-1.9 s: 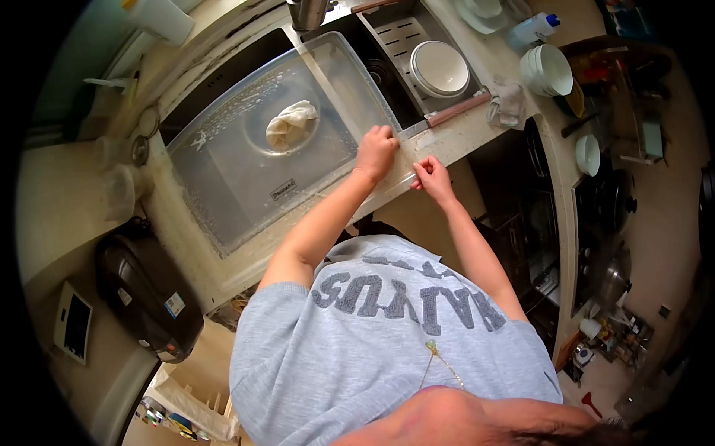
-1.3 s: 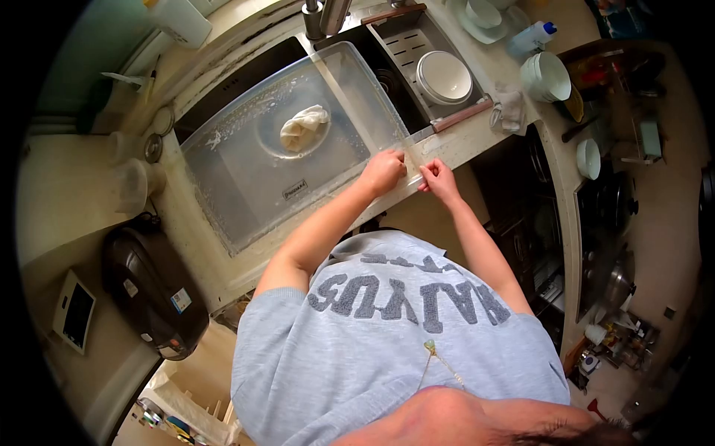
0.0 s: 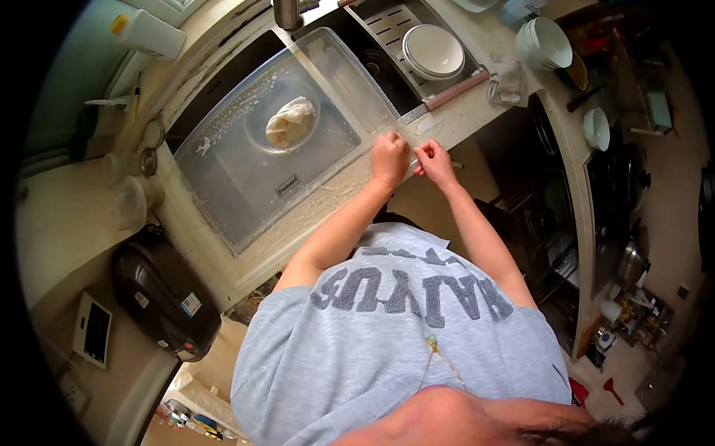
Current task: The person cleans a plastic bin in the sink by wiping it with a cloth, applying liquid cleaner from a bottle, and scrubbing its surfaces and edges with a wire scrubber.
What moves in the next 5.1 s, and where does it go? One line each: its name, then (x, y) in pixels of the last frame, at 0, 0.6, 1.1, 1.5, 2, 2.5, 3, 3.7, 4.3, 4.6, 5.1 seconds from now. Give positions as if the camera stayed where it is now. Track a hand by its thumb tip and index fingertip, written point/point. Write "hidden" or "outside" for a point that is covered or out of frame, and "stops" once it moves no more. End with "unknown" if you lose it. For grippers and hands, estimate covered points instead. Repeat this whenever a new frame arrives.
clear plastic bin lid: (286, 137) (283, 138) (268, 141) (272, 142) (270, 140) (267, 141) (269, 135) hidden hidden (269, 138) (269, 137)
steel wire scrubber: hidden (372, 171) (355, 159) (382, 148) (336, 79) (321, 54) (325, 64) (323, 57) (344, 86) (336, 77) (324, 64)
left hand: (406, 147)/(405, 146) (372, 179)/(372, 178) (331, 171)/(322, 151) (325, 197)/(316, 174) (293, 190)/(276, 170) (256, 199)/(236, 183) (258, 192)/(238, 176) unknown
right hand: (414, 149)/(419, 153) (416, 149)/(420, 155) (351, 163)/(355, 140) (384, 162)/(381, 142) (341, 88)/(340, 80) (324, 62)/(323, 55) (328, 66)/(321, 53) (324, 62)/(321, 59) (351, 101)/(344, 82) (337, 75)/(335, 65) (326, 63)/(325, 56)

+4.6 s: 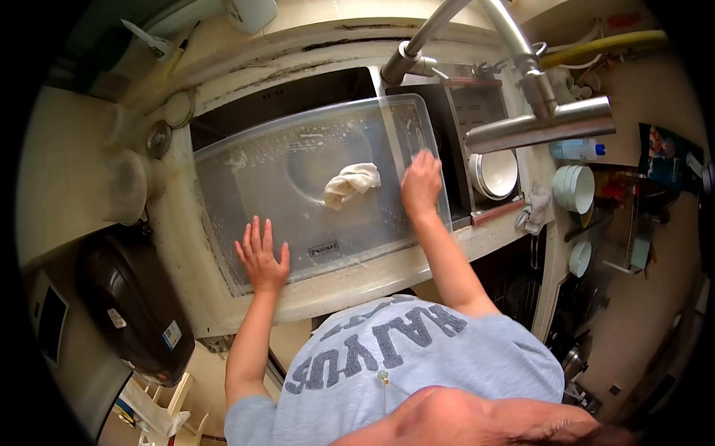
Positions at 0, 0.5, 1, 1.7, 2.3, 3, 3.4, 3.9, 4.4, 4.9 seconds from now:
clear plastic bin lid: (320, 188) (319, 187) (318, 186) (316, 187) (318, 184) (317, 184) (312, 189) (306, 190) (301, 189) (300, 187)
steel wire scrubber: (417, 162) (411, 141) (405, 121) hidden hidden hidden hidden hidden hidden hidden
right hand: (416, 157)/(419, 146) (410, 138)/(412, 130) (406, 128)/(406, 121) (394, 115)/(396, 112) (404, 104)/(405, 101) (360, 114)/(362, 112) (349, 119)/(351, 116) (300, 129)/(302, 129) (252, 149)/(250, 145) (215, 169)/(208, 165)

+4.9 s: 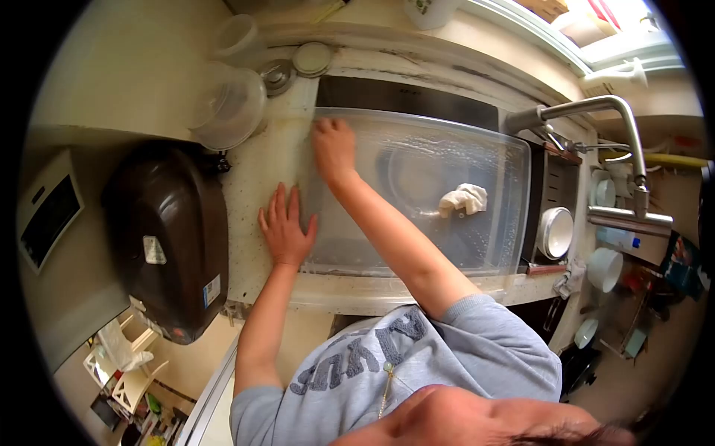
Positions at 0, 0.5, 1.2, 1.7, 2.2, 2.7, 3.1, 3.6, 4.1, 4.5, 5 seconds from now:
steel wire scrubber: hidden hidden (484, 148) (483, 149) (481, 150) (480, 152) hidden hidden hidden (510, 217) (513, 195)
right hand: (335, 139)/(329, 131) (314, 135)/(307, 128) (479, 148)/(474, 143) (496, 152)/(495, 148) (503, 155)/(501, 152) (495, 156)/(494, 152) (501, 157)/(505, 149) (496, 155)/(500, 150) (503, 155)/(502, 151) (507, 217)/(518, 202) (510, 197)/(518, 182)

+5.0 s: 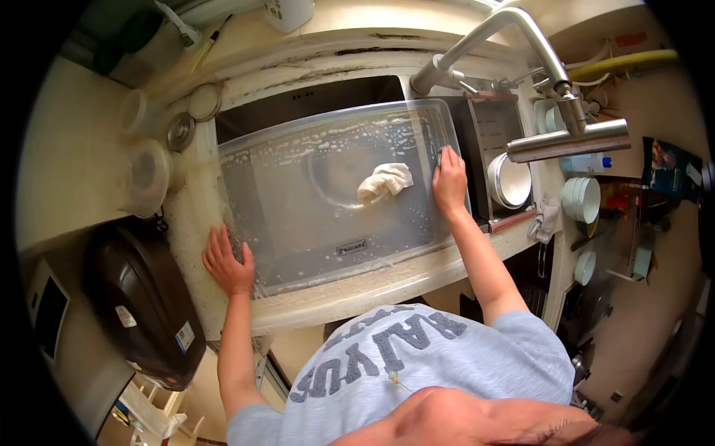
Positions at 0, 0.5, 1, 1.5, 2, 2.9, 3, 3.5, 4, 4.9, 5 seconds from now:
steel wire scrubber: (441, 157) (431, 123) (438, 155) (422, 148) (406, 141) (438, 137) (435, 123) hidden hidden hidden hidden
right hand: (439, 160)/(443, 142) (431, 134)/(436, 118) (436, 151)/(439, 133) (429, 143)/(433, 127) (408, 137)/(412, 125) (434, 133)/(433, 127) (433, 126)/(434, 122) (406, 117)/(406, 115) (389, 120)/(384, 121) (446, 174)/(445, 166) (452, 212)/(454, 199)

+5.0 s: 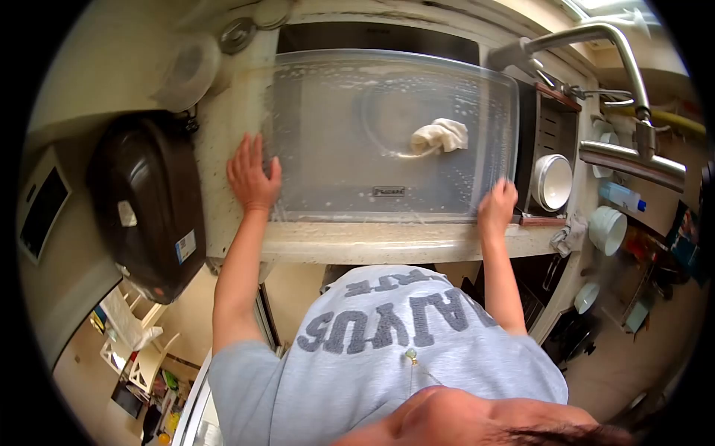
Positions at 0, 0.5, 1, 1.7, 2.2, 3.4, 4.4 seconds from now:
clear plastic bin lid: (390, 134) (397, 139) (394, 137) (391, 135) (408, 149) (396, 136) (427, 142)
white cloth: (439, 136) (439, 136) (439, 136) (459, 167) (414, 180) (273, 83) (495, 92)
steel wire scrubber: hidden hidden (503, 110) (490, 175) (505, 187) (512, 187) (515, 185)
left hand: (272, 159)/(258, 134) (272, 159)/(260, 136) (272, 159)/(258, 137) (259, 185)/(239, 176) (393, 182)/(393, 168) (271, 97)/(268, 92) (453, 89)/(452, 82)
right hand: (494, 191)/(500, 179) (496, 201)/(499, 194) (498, 110)/(504, 106) (479, 168)/(488, 162) (501, 184)/(502, 177) (509, 187)/(519, 169) (509, 185)/(519, 167)

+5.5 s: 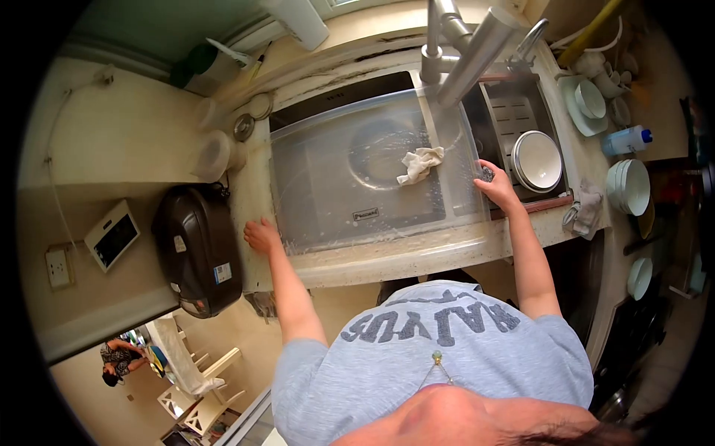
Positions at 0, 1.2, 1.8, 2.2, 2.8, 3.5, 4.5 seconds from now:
clear plastic bin lid: (371, 172) (252, 246) (252, 214) (249, 210) (237, 212) (197, 223) (205, 214)
white cloth: (420, 165) (420, 165) (420, 165) (342, 160) hidden hidden hidden
steel wire scrubber: (485, 173) (374, 163) (403, 163) (403, 157) hidden hidden hidden
left hand: (263, 217)/(255, 225) (155, 325)/(157, 330) (154, 253)/(151, 259) (148, 250)/(143, 255) (149, 255)/(135, 229) (146, 241)/(130, 209) (159, 263)/(133, 217)
right hand: (476, 182)/(476, 163) (374, 178)/(368, 165) (395, 171)/(402, 149) (358, 165)/(358, 140) (377, 150)/(379, 147) (135, 200)/(141, 202) (381, 147)/(382, 145)

